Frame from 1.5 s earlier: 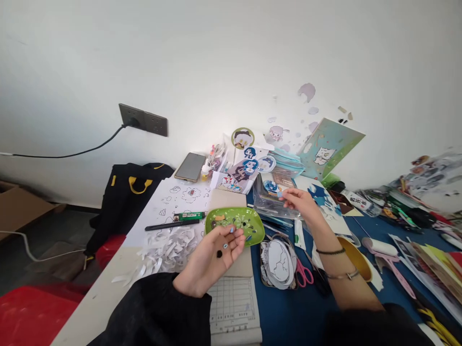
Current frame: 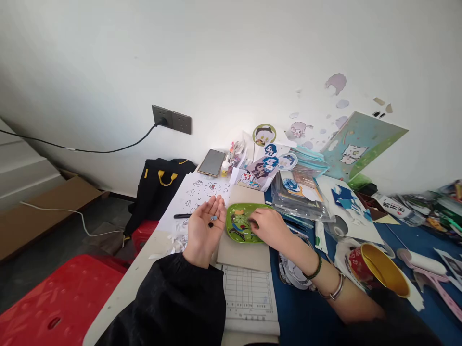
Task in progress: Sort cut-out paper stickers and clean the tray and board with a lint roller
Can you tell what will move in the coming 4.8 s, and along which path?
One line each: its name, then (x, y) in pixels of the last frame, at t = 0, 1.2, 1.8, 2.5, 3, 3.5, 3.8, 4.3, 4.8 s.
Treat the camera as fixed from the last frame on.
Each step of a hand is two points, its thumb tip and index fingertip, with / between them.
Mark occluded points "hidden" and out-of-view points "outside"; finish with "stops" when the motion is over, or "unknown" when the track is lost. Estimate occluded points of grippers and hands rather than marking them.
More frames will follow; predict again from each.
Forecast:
small blue paper strip: hidden hidden (254, 216) (248, 220) (293, 189) (292, 177) hidden hidden hidden
right hand: (255, 223)/(251, 225) (259, 218)/(251, 218) (258, 213)/(252, 216) (253, 220)/(246, 222) (295, 186)/(291, 186) (294, 178)/(291, 179) (298, 175)/(295, 176) (242, 215)/(243, 217) (244, 211)/(243, 214)

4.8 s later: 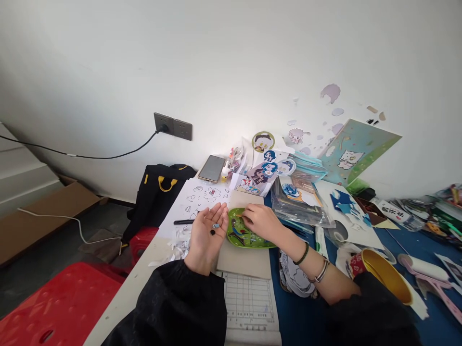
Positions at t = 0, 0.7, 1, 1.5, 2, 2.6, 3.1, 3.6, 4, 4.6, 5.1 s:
bunch of tiny dark and blue paper cut-outs: (214, 229) (215, 230) (215, 229) (214, 229) (215, 228) (215, 228) (215, 228) (214, 229) (214, 229) (223, 232) (214, 230)
orange paper cut-out: hidden hidden (242, 206) (245, 200) (299, 188) (299, 186) hidden hidden hidden hidden hidden
left hand: (212, 211)/(217, 203) (213, 210)/(218, 204) (214, 211)/(219, 204) (213, 210)/(220, 204) (213, 210)/(220, 204) (213, 210)/(219, 203) (213, 210)/(219, 204) (212, 210)/(217, 203) (211, 211)/(216, 203) (220, 209)/(231, 203) (206, 212)/(218, 201)
right hand: (244, 217)/(243, 220) (241, 213)/(241, 215) (245, 209)/(244, 212) (249, 204)/(247, 206) (305, 188)/(298, 186) (304, 193)/(297, 184) (300, 193)/(294, 188) (256, 217)/(250, 219) (243, 217)/(240, 224) (237, 222)/(234, 220) (246, 222)/(243, 226)

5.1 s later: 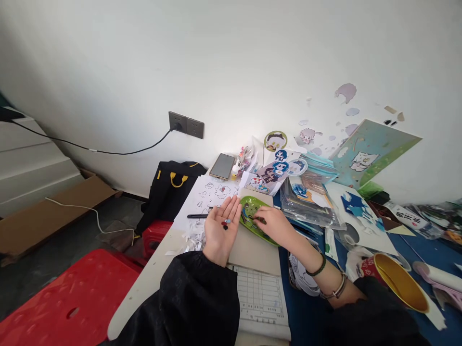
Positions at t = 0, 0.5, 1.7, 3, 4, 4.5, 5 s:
bunch of tiny dark and blue paper cut-outs: (226, 224) (228, 226) (235, 228) (240, 230) (243, 233) (250, 238) (241, 231)
left hand: (219, 207)/(230, 197) (222, 207)/(234, 199) (230, 208)/(242, 200) (237, 210)/(249, 203) (241, 213)/(252, 208) (249, 218)/(262, 214) (240, 212)/(252, 206)
right hand: (256, 218)/(253, 222) (254, 217)/(252, 221) (256, 217)/(251, 220) (265, 225)/(262, 227) (280, 232)/(278, 237) (260, 231)/(254, 234) (275, 225)/(271, 225)

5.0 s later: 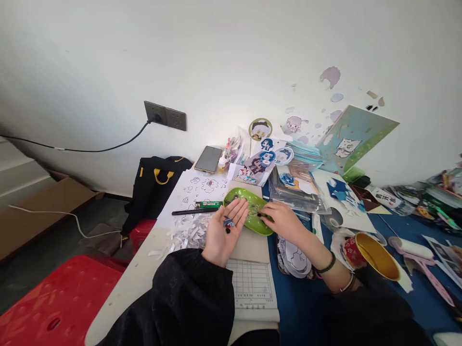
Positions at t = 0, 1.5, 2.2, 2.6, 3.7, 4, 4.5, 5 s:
bunch of tiny dark and blue paper cut-outs: (228, 225) (210, 219) stops
black paper cut-out: hidden hidden (231, 205) (231, 205) (231, 205) (236, 199) (259, 195) (296, 172)
left hand: (225, 206)/(238, 199) (205, 205)/(213, 193) (206, 205)/(214, 192) (205, 204)/(213, 193) (203, 205)/(212, 194) (202, 204)/(212, 193) (209, 204)/(217, 193) (210, 203)/(217, 193)
right hand: (263, 215)/(259, 216) (237, 207)/(237, 209) (292, 187)/(287, 189) (305, 183)/(302, 187) (234, 207)/(233, 207) (240, 204)/(239, 209) (262, 200)/(261, 199) (302, 174)/(296, 174)

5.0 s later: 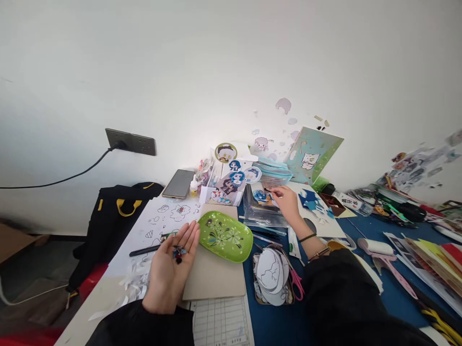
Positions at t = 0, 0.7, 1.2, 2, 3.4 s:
right hand: (273, 192)/(269, 192) (281, 188)/(277, 187) (278, 190)/(273, 189) (210, 224)/(211, 228) (272, 190)/(270, 193)

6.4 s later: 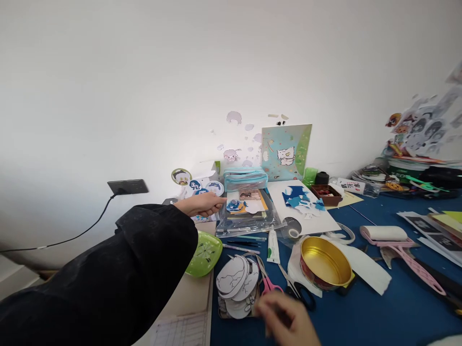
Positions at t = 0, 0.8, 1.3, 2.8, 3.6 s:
left hand: (230, 200)/(217, 207) (223, 219)/(231, 216) (222, 220)/(232, 213) (215, 218)/(222, 217) (223, 212)/(225, 209)
right hand: (257, 286)/(252, 298) (247, 205)/(246, 209) (250, 203)/(248, 206) (236, 204)/(235, 207) (240, 203)/(233, 207)

